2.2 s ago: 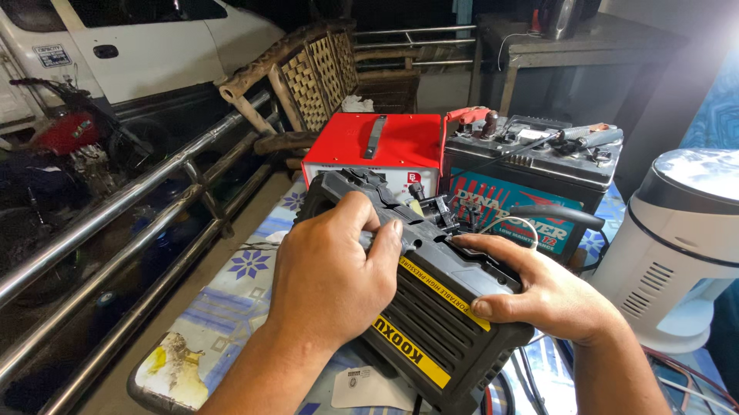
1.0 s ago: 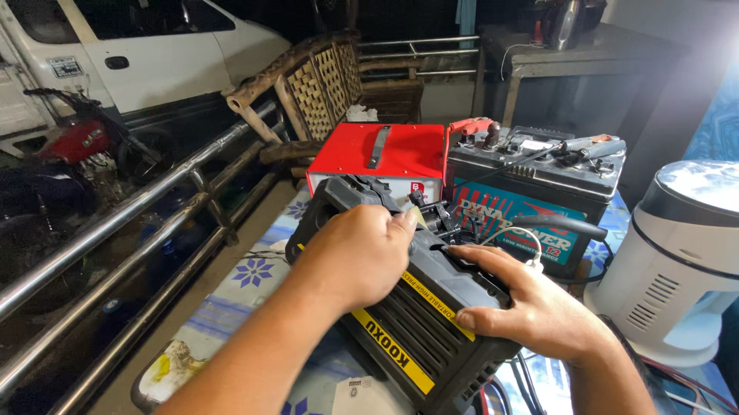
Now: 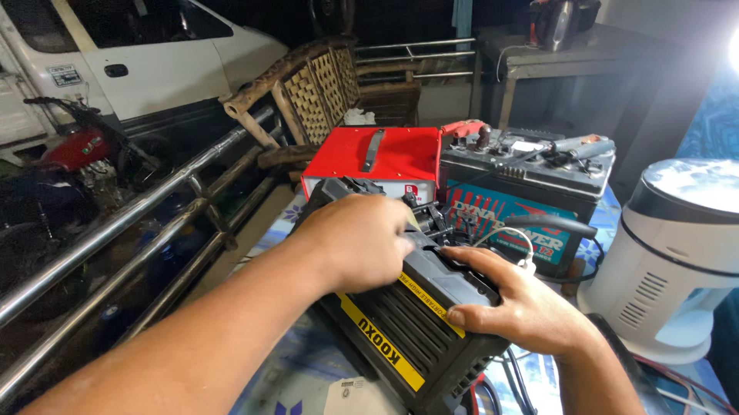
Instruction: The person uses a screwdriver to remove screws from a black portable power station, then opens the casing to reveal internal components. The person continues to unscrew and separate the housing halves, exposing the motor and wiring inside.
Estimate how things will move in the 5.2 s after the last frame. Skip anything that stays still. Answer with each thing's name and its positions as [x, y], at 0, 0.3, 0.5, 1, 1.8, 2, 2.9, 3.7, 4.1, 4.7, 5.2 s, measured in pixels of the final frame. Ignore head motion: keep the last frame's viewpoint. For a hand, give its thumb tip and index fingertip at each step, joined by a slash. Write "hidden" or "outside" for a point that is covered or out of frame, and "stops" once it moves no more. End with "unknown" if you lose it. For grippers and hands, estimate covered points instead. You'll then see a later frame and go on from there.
gray-handled screwdriver: [406, 231] [395, 231] [387, 231] [367, 232] [334, 295] [279, 264] [341, 222] [362, 225] [352, 219] [285, 278] [316, 261]
black plastic casing half: [398, 314] [397, 312] [399, 311] [397, 309] [379, 313] [369, 318] [386, 315] [368, 311] [361, 314] [338, 383] [365, 376]
black plastic casing half with wires: [425, 240] [426, 241] [431, 243] [419, 236] [403, 240] [391, 238] [408, 250] [400, 264] [388, 273] [356, 330] [379, 305]
left hand: [415, 247]/[411, 239] [414, 230]/[400, 238] [410, 243]/[406, 243] [407, 209]/[381, 235] [334, 279]/[326, 294] [281, 263]/[275, 263] [342, 169]/[325, 205] [379, 173]/[353, 198] [343, 169]/[340, 196] [274, 245]/[267, 263] [263, 237]/[282, 255]
right hand: [454, 314]/[447, 251] [458, 311]/[443, 250] [458, 311]/[448, 252] [461, 315]/[444, 251] [446, 307]/[437, 256] [442, 312]/[438, 256] [479, 281]/[459, 236] [466, 277]/[455, 254] [459, 284]/[437, 260] [444, 328]/[433, 315] [484, 271]/[470, 242]

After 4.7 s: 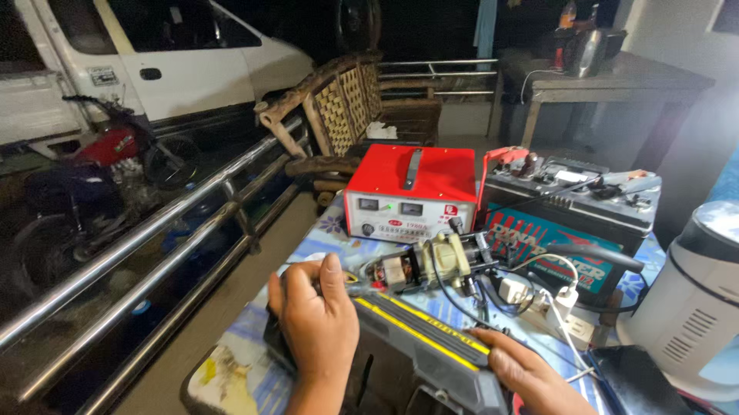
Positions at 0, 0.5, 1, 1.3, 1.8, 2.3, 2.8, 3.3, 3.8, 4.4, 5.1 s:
gray-handled screwdriver: [346, 289] [373, 274] [357, 296] [337, 296] [343, 293] [349, 298] [404, 296] [428, 303] [425, 294] [386, 288] [338, 284]
black plastic casing half: [387, 394] [415, 390] [417, 411] [413, 399] [416, 400] [434, 343] [452, 334] [455, 326] [462, 324] [457, 319] [457, 314]
black plastic casing half with wires: [404, 344] [429, 321] [434, 342] [428, 334] [423, 336] [455, 293] [472, 266] [474, 259] [476, 254] [474, 251] [408, 370]
left hand: [338, 257]/[329, 274] [327, 249]/[340, 266] [312, 261]/[327, 282] [283, 261]/[308, 274] [284, 256]/[309, 272] [287, 260]/[314, 278] [356, 250]/[369, 276] [435, 294]/[412, 287] [450, 283]/[429, 284] [398, 307]/[379, 303] [342, 292]/[353, 296]
right hand: [485, 347]/[470, 333] [530, 295]/[514, 265] [522, 335]/[491, 328] [522, 338]/[508, 323] [509, 404]/[490, 343] [557, 362]/[541, 305] [576, 328]/[541, 309] [582, 313]/[542, 306] [590, 304]/[550, 296] [588, 310]/[566, 292] [548, 360]/[575, 308]

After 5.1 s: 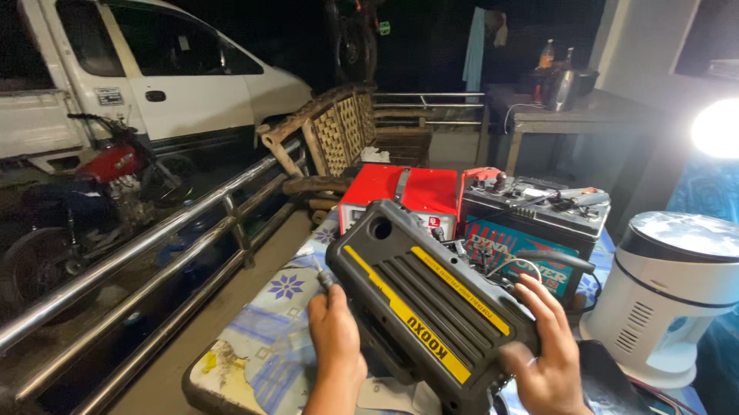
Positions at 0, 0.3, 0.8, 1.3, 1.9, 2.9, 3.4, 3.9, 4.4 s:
gray-handled screwdriver: [327, 280] [299, 264] [328, 204] [390, 209] [391, 317] [326, 268] [311, 265] [276, 294] [309, 277]
black plastic casing half: [430, 302] [418, 296] [429, 257] [451, 229] [486, 207] [499, 285] [496, 287] [513, 280] [490, 305]
black plastic casing half with wires: [387, 352] [371, 350] [389, 308] [429, 316] [433, 298] [383, 313] [371, 311] [342, 314] [363, 306]
left hand: [330, 287]/[340, 291] [307, 266]/[321, 269] [338, 212]/[348, 224] [402, 227]/[404, 233] [404, 319]/[409, 326] [339, 277]/[335, 294] [329, 274]/[325, 290] [290, 304]/[286, 322] [321, 282]/[314, 297]
right hand: [503, 337]/[524, 291] [471, 361]/[499, 289] [437, 372]/[475, 260] [476, 322]/[492, 229] [498, 284]/[523, 203] [538, 304]/[529, 265] [544, 299]/[520, 266] [558, 317]/[541, 322] [549, 319]/[540, 306]

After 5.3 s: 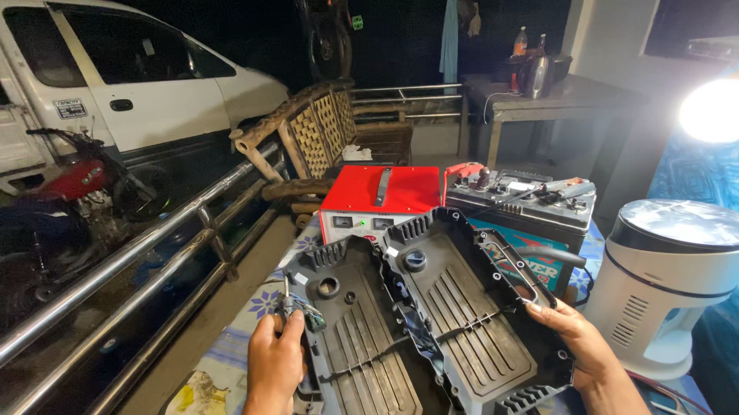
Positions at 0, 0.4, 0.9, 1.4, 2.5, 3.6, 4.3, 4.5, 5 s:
gray-handled screwdriver: [285, 305] [291, 307] [273, 333] [250, 366] [293, 308] [366, 328] [265, 316] [248, 332] [231, 324]
black plastic casing half: [476, 314] [479, 315] [478, 317] [479, 316] [472, 305] [477, 313] [480, 314] [484, 314] [490, 350]
black plastic casing half with wires: [360, 334] [363, 337] [356, 337] [355, 336] [356, 343] [358, 343] [360, 354] [349, 360] [312, 373]
left hand: [299, 314]/[295, 333] [302, 315]/[297, 336] [271, 335]/[286, 331] [270, 357]/[302, 335] [306, 310]/[292, 307] [371, 334]/[360, 326] [306, 329]/[285, 341] [291, 338]/[272, 352] [269, 341]/[251, 348]
right hand: [533, 306]/[517, 292] [535, 297]/[514, 300] [536, 303]/[527, 309] [540, 300]/[529, 305] [524, 301]/[535, 294] [523, 300]/[534, 281] [527, 316]/[532, 285] [529, 314]/[531, 285] [527, 330]/[527, 302]

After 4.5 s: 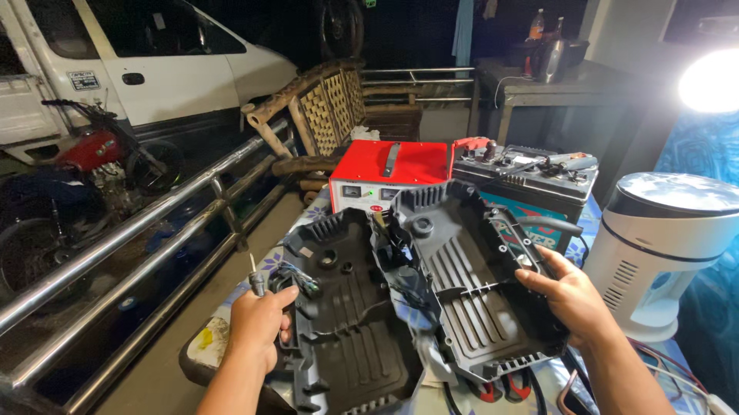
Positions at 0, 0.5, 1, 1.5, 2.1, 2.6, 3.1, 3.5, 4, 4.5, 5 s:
gray-handled screwdriver: [256, 281] [241, 274] [251, 278] [256, 285] [267, 314] [324, 294] [259, 267] [271, 251] [287, 240] [281, 239] [249, 215]
black plastic casing half: [479, 279] [483, 313] [490, 311] [495, 307] [487, 308] [492, 309] [495, 299] [487, 297] [503, 332] stops
black plastic casing half with wires: [350, 314] [315, 325] [341, 317] [342, 333] [364, 332] [376, 334] [367, 325] stops
electric motor and pump assembly: [387, 222] [387, 222] [387, 222] [387, 222] [387, 222] [387, 222] [387, 222] [387, 222] [315, 186] [309, 190] [301, 159]
left hand: [297, 289]/[279, 301] [276, 291]/[259, 297] [286, 296]/[272, 298] [285, 302]/[268, 304] [298, 321]/[289, 327] [334, 298]/[314, 296] [280, 260]/[285, 268] [283, 252]/[281, 263] [300, 240]/[298, 251] [295, 237]/[300, 246] [268, 206]/[274, 203]
right hand: [521, 274]/[525, 250] [518, 290]/[520, 266] [527, 296]/[528, 272] [528, 294]/[543, 270] [530, 293]/[548, 271] [450, 298]/[464, 259] [406, 333]/[412, 285] [412, 314]/[413, 272] [376, 223]/[407, 213] [369, 224]/[403, 227] [394, 192]/[403, 190]

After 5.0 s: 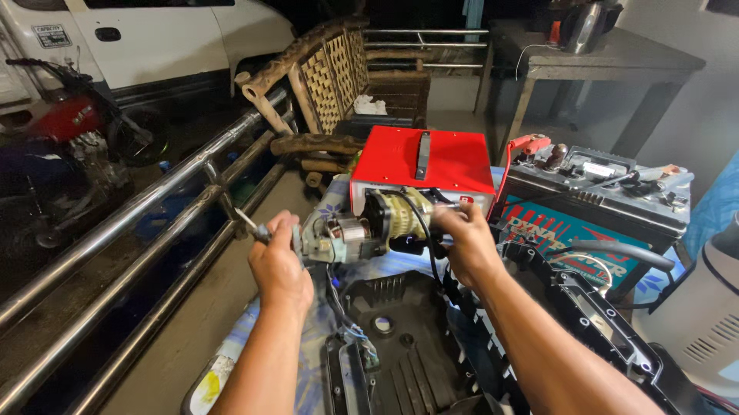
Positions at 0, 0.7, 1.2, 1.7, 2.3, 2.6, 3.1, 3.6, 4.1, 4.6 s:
gray-handled screwdriver: [261, 232] [272, 264] [321, 272] [331, 278] [346, 285] [360, 311] [382, 315] [388, 306] [362, 309] [328, 315]
electric motor and pump assembly: [379, 226] [425, 274] [475, 312] [473, 316] [481, 321] [486, 329] [493, 344] [488, 343] [465, 354] [419, 365]
left hand: [284, 222]/[290, 215] [298, 255]/[312, 245] [346, 261]/[356, 256] [359, 268]/[367, 268] [372, 278]/[381, 283] [389, 305]/[396, 310] [407, 315]/[412, 324] [412, 309]/[415, 319] [389, 308]/[401, 315] [346, 309]/[336, 304]
right hand: [440, 210]/[446, 203] [531, 228]/[508, 207] [566, 333]/[527, 262] [542, 289]/[522, 284] [556, 282]/[537, 253] [552, 274]/[538, 250] [541, 278]/[544, 253] [512, 313]/[535, 259] [497, 295]/[507, 239] [436, 305]/[421, 261]

